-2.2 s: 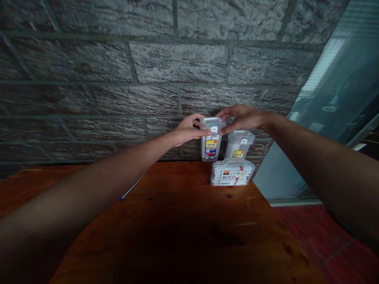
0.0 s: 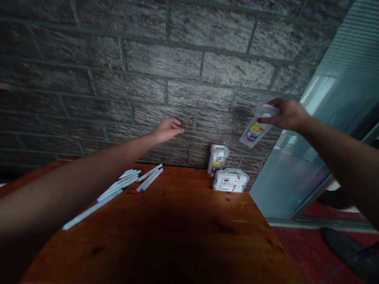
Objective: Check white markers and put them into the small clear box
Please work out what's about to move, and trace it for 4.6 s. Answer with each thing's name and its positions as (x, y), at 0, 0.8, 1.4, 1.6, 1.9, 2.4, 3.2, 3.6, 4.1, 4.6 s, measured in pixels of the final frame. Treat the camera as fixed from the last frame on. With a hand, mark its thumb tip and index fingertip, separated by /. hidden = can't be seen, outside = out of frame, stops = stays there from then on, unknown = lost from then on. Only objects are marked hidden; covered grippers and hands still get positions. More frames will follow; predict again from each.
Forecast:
empty clear box with hinged lid: (258, 126) (135, 186) (129, 188) (130, 187) (134, 188) (145, 187) (152, 187) (153, 186) (152, 186) (156, 188)
left hand: (187, 133)/(183, 127) (169, 183)/(175, 182) (171, 194)/(176, 179) (172, 199)/(177, 179) (172, 200)/(178, 180) (173, 199)/(178, 181) (173, 198)/(178, 182) (173, 198)/(178, 181) (171, 197)/(178, 180) (168, 195)/(178, 181)
right hand: (254, 120)/(263, 110) (173, 170)/(175, 166) (178, 178)/(178, 169) (177, 177)/(179, 171) (177, 179)/(179, 172) (179, 179)/(180, 173) (179, 180)/(180, 178) (180, 183)/(179, 179) (178, 188)/(172, 185) (190, 177)/(193, 163)

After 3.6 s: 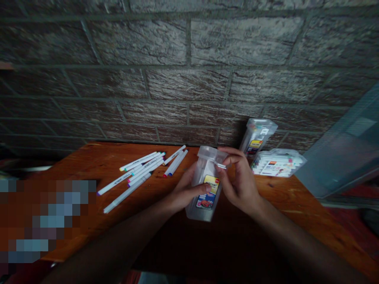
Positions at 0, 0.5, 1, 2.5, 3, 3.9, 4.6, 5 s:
empty clear box with hinged lid: (207, 185) (207, 186) (206, 186) (209, 194) (209, 195) (210, 191) stops
left hand: (213, 187)/(212, 166) (213, 187)/(215, 166) (208, 185)/(214, 166) (212, 198)/(219, 173) (212, 198)/(220, 174) (212, 194)/(220, 175) stops
right hand: (220, 170)/(222, 165) (221, 177)/(216, 174) (235, 163)/(236, 144) (238, 166)/(222, 157) (239, 165)/(222, 157) (249, 151)/(232, 158) (249, 154)/(229, 158) (239, 165)/(226, 155)

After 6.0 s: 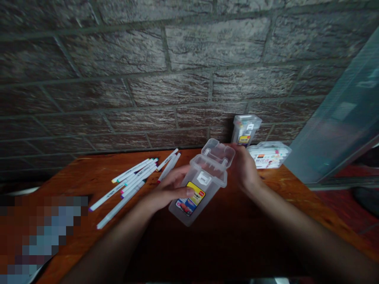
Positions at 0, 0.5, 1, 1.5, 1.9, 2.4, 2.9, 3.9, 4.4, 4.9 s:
empty clear box with hinged lid: (196, 189) (186, 176) (184, 175) (187, 183) (190, 184) (203, 156) (194, 160) (198, 167) stops
left hand: (195, 195)/(207, 168) (179, 167)/(189, 151) (174, 160)/(186, 157) (177, 169)/(191, 166) (183, 170)/(194, 168) (180, 160)/(182, 152) (195, 174)/(187, 149) (191, 178)/(190, 157) (195, 181)/(190, 157) (197, 182)/(192, 158)
right hand: (230, 142)/(216, 148) (213, 159)/(211, 165) (212, 158)/(206, 158) (216, 164)/(205, 167) (214, 163)/(204, 167) (214, 154)/(214, 149) (205, 168)/(205, 160) (209, 180)/(204, 159) stops

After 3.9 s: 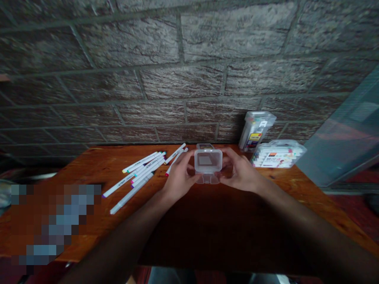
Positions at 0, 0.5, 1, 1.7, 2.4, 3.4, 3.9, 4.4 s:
white marker with blue ends: (178, 161) (178, 161) (178, 161) (180, 161) (180, 161) (214, 157) (215, 153) (210, 154)
left hand: (199, 173)/(200, 152) (203, 176)/(200, 152) (206, 178)/(202, 153) (177, 159)/(180, 154) (176, 164)/(177, 167) (196, 163)/(203, 158) (194, 158)/(197, 155) (193, 158)/(194, 153)
right hand: (217, 176)/(213, 155) (216, 177)/(212, 154) (215, 177)/(213, 153) (229, 153)/(223, 149) (228, 152)/(222, 152) (229, 154)/(228, 151) (235, 152)/(235, 147) (230, 155)/(227, 149)

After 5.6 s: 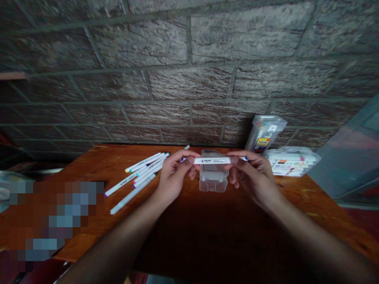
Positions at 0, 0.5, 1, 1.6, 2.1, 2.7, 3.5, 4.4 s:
white marker with blue ends: (214, 160) (213, 160) (214, 159) (212, 159) (212, 159) (212, 159) (213, 156) (211, 153)
left hand: (195, 157)/(199, 157) (198, 159)/(199, 156) (199, 159)/(199, 157) (198, 158)/(196, 154) (196, 156)/(197, 155) (196, 156)/(198, 155) (190, 152)/(195, 151) (183, 149)/(194, 147)
right hand: (232, 158)/(229, 155) (229, 159)/(227, 155) (227, 160)/(226, 155) (225, 164)/(225, 155) (227, 159)/(225, 155) (229, 158)/(226, 155) (232, 154)/(230, 153) (237, 151)/(228, 150)

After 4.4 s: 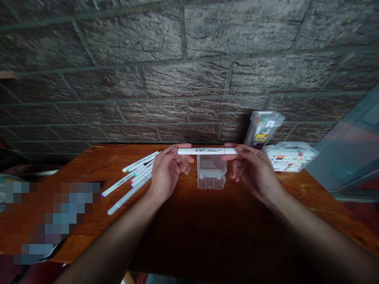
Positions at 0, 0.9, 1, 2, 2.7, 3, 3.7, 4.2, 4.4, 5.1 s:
left hand: (179, 147)/(190, 145) (181, 149)/(190, 145) (183, 149)/(190, 145) (195, 155)/(195, 153) (187, 151)/(193, 149) (186, 150)/(193, 149) (183, 149)/(192, 148) (181, 149)/(191, 147) (180, 150)/(191, 147) (183, 149)/(192, 148)
right hand: (234, 148)/(225, 147) (236, 147)/(225, 145) (235, 147)/(225, 146) (222, 156)/(224, 153) (229, 150)/(224, 149) (231, 149)/(224, 149) (235, 148)/(226, 146) (236, 149)/(226, 147) (237, 148)/(226, 147) (238, 146)/(227, 147)

